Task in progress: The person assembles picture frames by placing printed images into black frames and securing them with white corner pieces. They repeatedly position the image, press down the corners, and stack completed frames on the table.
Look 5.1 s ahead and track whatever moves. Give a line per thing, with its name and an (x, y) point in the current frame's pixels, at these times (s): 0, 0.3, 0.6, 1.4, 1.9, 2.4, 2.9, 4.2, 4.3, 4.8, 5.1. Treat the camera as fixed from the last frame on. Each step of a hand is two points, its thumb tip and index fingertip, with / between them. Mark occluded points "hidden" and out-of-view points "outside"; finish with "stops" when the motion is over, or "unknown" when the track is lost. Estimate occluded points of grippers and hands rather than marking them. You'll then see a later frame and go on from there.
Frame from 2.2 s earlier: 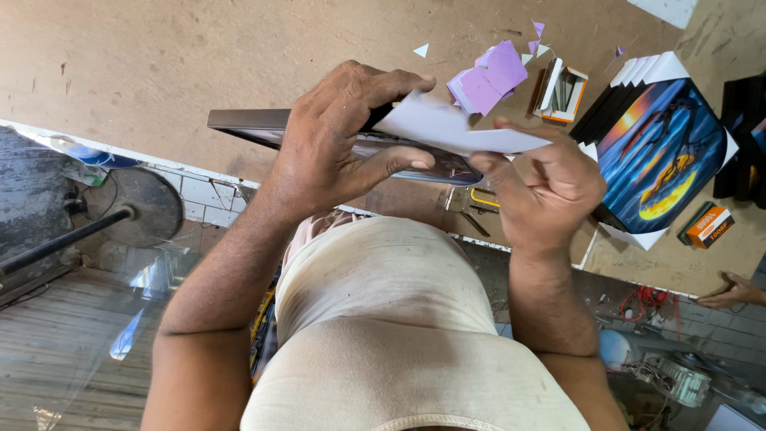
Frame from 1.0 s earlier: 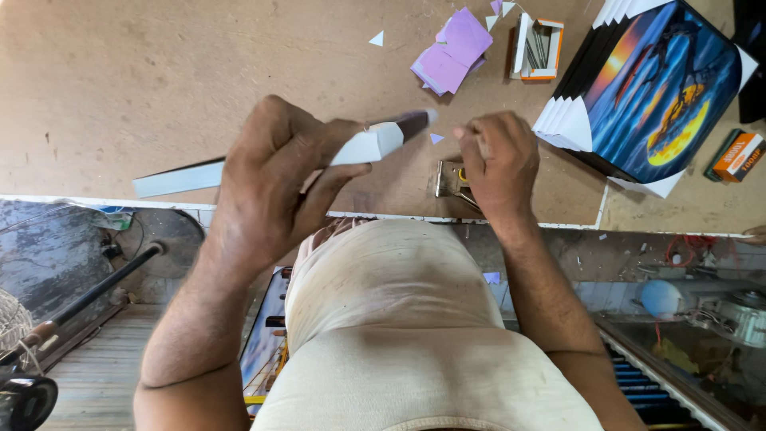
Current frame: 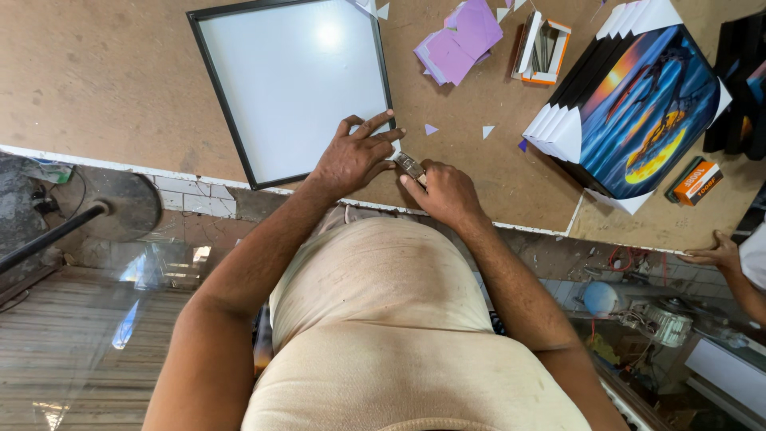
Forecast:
black-framed night city picture: (293, 92) (295, 90) (298, 90) (285, 199) (284, 175) (290, 170) (307, 169) (288, 92) (289, 91) (296, 89) (286, 109)
metal staple gun with yellow grip: (415, 171) (414, 168) (426, 174) (446, 216) (446, 216) (446, 216) (446, 216) (408, 173) (407, 170) (443, 180) (448, 196)
white card corner piece: (393, 147) (393, 144) (391, 148) (436, 186) hidden hidden hidden outside outside outside (339, 8)
white card corner piece: hidden hidden hidden (465, 45) (412, 153) (379, 142) (401, 189) (386, 147) (386, 146) (388, 147) (390, 160)
left hand: (394, 170)/(385, 156) (393, 170)/(386, 155) (375, 176)/(375, 147) (273, 247)/(264, 235) (375, 201)/(346, 127) (361, 172)/(330, 158) (383, 213)/(392, 160) (388, 169)/(378, 153) (388, 169)/(378, 155) (298, 199)/(273, 180) (244, 214)/(247, 203)
right hand: (404, 180)/(425, 181) (398, 175)/(419, 177) (407, 181)/(437, 178) (469, 42)/(480, 46) (443, 167)/(472, 144) (420, 167)/(445, 151) (404, 151)/(391, 164) (396, 179)/(417, 181) (394, 178)/(416, 181) (431, 155)/(459, 146) (443, 71)/(463, 62)

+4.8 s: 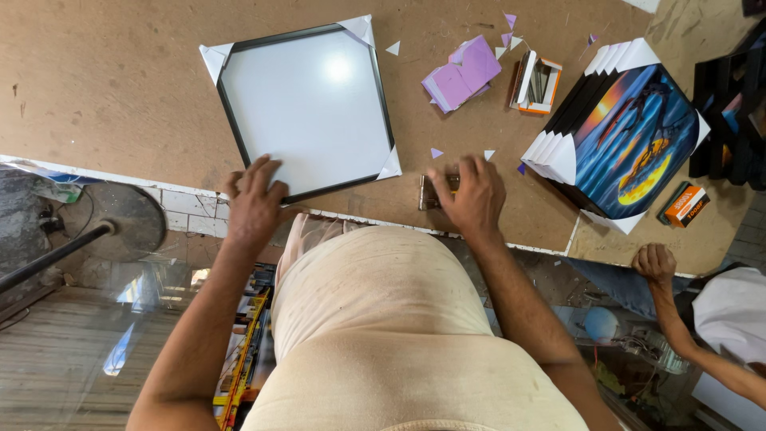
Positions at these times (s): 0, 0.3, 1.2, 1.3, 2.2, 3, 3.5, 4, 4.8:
black-framed night city picture: (306, 111) (298, 130) (307, 209) (302, 206) (324, 185) (367, 133) (300, 101) (309, 96) (499, 98)
metal staple gun with yellow grip: (445, 190) (450, 203) (450, 203) (450, 203) (450, 203) (450, 203) (422, 196) (405, 185) (493, 186)
white card corner piece: (359, 29) (351, 40) hidden hidden hidden hidden (200, 46) (217, 41) hidden
white card corner piece: (391, 165) (394, 175) (448, 204) (449, 206) hidden (456, 132) (346, 27) (364, 26) hidden
white card corner piece: hidden hidden (457, 84) (467, 90) (395, 154) (425, 136) (391, 155) (393, 154) (499, 112)
left hand: (305, 213)/(282, 195) (255, 224)/(259, 214) (356, 203)/(349, 157) (362, 200)/(358, 153) (384, 183)/(365, 158) (387, 174)/(387, 130) (379, 181)/(376, 169) (385, 182)/(380, 170) (380, 162)/(371, 145)
right hand: (432, 171)/(458, 164) (442, 97)/(460, 88) (456, 86)/(464, 82) (470, 88)/(476, 86) (428, 177)/(442, 158) (435, 162)/(443, 160) (419, 211)/(431, 206) (392, 193)/(412, 195) (493, 195)/(503, 190)

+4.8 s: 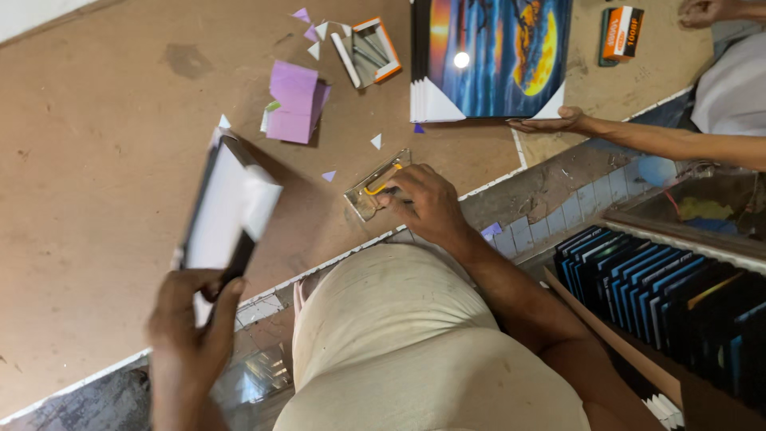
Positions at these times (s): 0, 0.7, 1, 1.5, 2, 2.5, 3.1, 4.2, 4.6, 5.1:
black-framed night city picture: (224, 215) (490, 58) (535, 18) (519, 18) stops
metal staple gun with yellow grip: (379, 188) (393, 183) stops
white card corner piece: (260, 199) outside outside outside outside outside outside outside outside hidden
bunch of purple printed corner cards: (294, 103) (294, 103) (294, 103) (294, 103) (355, 94) (358, 85) (397, 146) (395, 165) (390, 179) (396, 168)
left hand: (236, 286)/(216, 283) (400, 86)/(388, 69) (462, 86)/(413, 20) (443, 148)/(401, 71) (378, 122)/(378, 25) (378, 90)/(379, 22) (416, 128)/(390, 102) (333, 248)/(309, 202) (359, 230)/(342, 194) (275, 239)/(274, 183)
right hand: (380, 200)/(391, 184) (543, 112)/(525, 99) (556, 101)/(580, 67) (536, 140)/(554, 121) (567, 141)/(592, 110) (581, 138)/(597, 108) (437, 186)/(437, 130) (408, 176)/(415, 138) (378, 262)/(357, 205) (371, 219)/(368, 172)

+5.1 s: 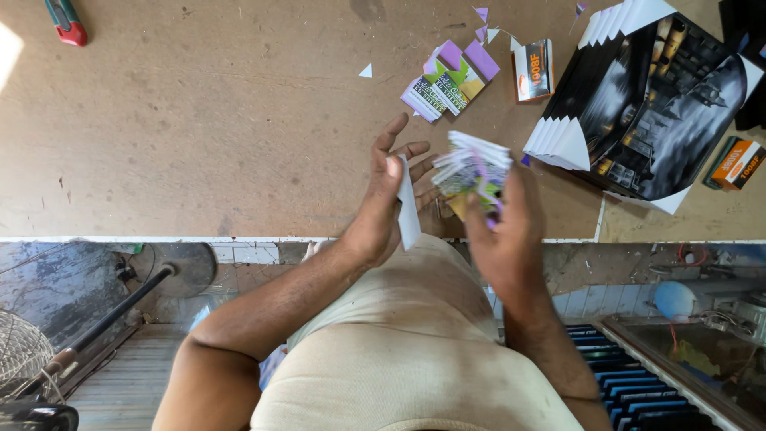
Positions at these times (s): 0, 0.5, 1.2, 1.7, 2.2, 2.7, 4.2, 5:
bunch of purple printed corner cards: (472, 174) (410, 203) (458, 190) (472, 218) (506, 153) (477, 123) (481, 39) (481, 39)
left hand: (395, 164)/(399, 119) (383, 147)/(425, 164) (412, 161)/(434, 165) (447, 228)/(458, 193) (484, 156)/(481, 133) (461, 129)/(450, 103) outside outside
right hand: (470, 197)/(492, 155) (397, 254)/(417, 197) (485, 193)/(505, 165) (491, 227)/(499, 193) (540, 140)/(532, 125) (500, 114)/(500, 81) outside outside

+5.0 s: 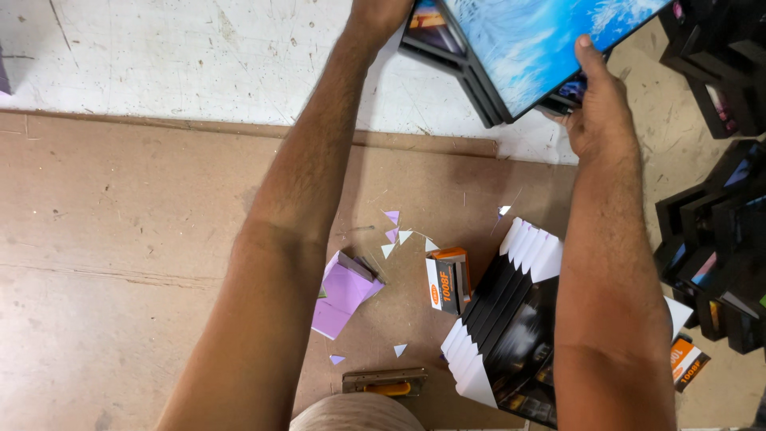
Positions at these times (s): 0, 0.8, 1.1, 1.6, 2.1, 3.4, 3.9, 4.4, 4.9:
metal staple gun with yellow grip: (384, 384) (384, 384) (384, 384) (384, 384) (384, 384) (384, 384) (376, 388) (366, 393) (355, 390)
black-framed blue winter picture: (545, 36) (305, 89) (280, 138) outside outside outside outside outside (185, 353)
white card corner piece: hidden hidden hidden hidden hidden outside outside outside (284, 379)
stack of black-framed pictures: (503, 66) (324, 125) (324, 125) (324, 125) (324, 125) hidden hidden hidden hidden
left hand: outside (229, 121)/(200, 119) (180, 142)/(185, 134) outside outside outside outside outside (287, 401)/(281, 388)
right hand: (579, 47)/(563, 59) (376, 84)/(430, 48) (332, 248)/(350, 229) (318, 343)/(319, 336) (313, 335)/(321, 331) outside outside (330, 424)/(347, 404) (340, 414)/(360, 406)

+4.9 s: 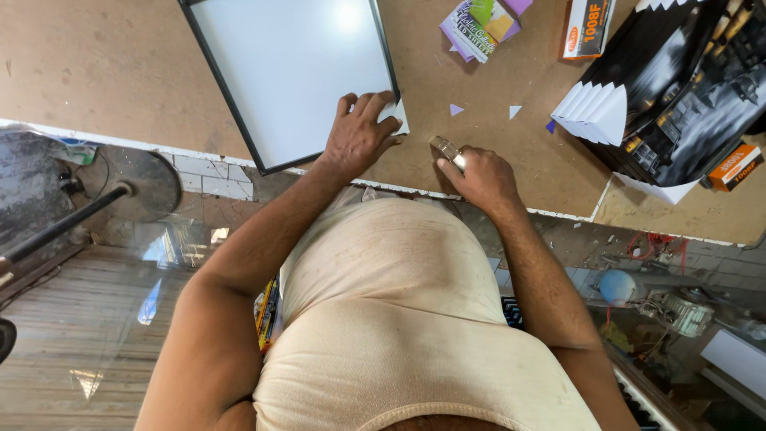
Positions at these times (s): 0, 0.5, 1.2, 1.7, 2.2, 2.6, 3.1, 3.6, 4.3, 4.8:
metal staple gun with yellow grip: (452, 154) (415, 143) (450, 153) (447, 170) (447, 170) (447, 170) (447, 170) (447, 170) (447, 170) (436, 159)
black-framed blue winter picture: (293, 69) (290, 73) (298, 64) (276, 135) (272, 164) (276, 164) (271, 170) (271, 181) (296, 161) (288, 75)
white card corner piece: (396, 120) (393, 119) (400, 121) (434, 123) (425, 176) hidden hidden hidden hidden hidden
white card corner piece: hidden hidden hidden (477, 31) (456, 122) (372, 139) (332, 170) (347, 183) (388, 180) (391, 127)
left hand: (396, 144)/(391, 130) (397, 142)/(386, 129) (320, 178)/(296, 157) (229, 210)/(236, 203) (359, 165)/(334, 108) (361, 166)/(301, 117) (336, 181)/(291, 179) (348, 212)/(327, 191) (375, 198)/(384, 148) (397, 147)/(393, 132)
right hand: (444, 167)/(462, 165) (408, 153)/(429, 152) (439, 142)/(469, 132) (474, 40)/(483, 32) (488, 153)/(496, 126) (416, 145)/(431, 124) (397, 185)/(413, 170) (391, 208)/(409, 181) (391, 131)/(402, 155) (436, 183)/(448, 162)

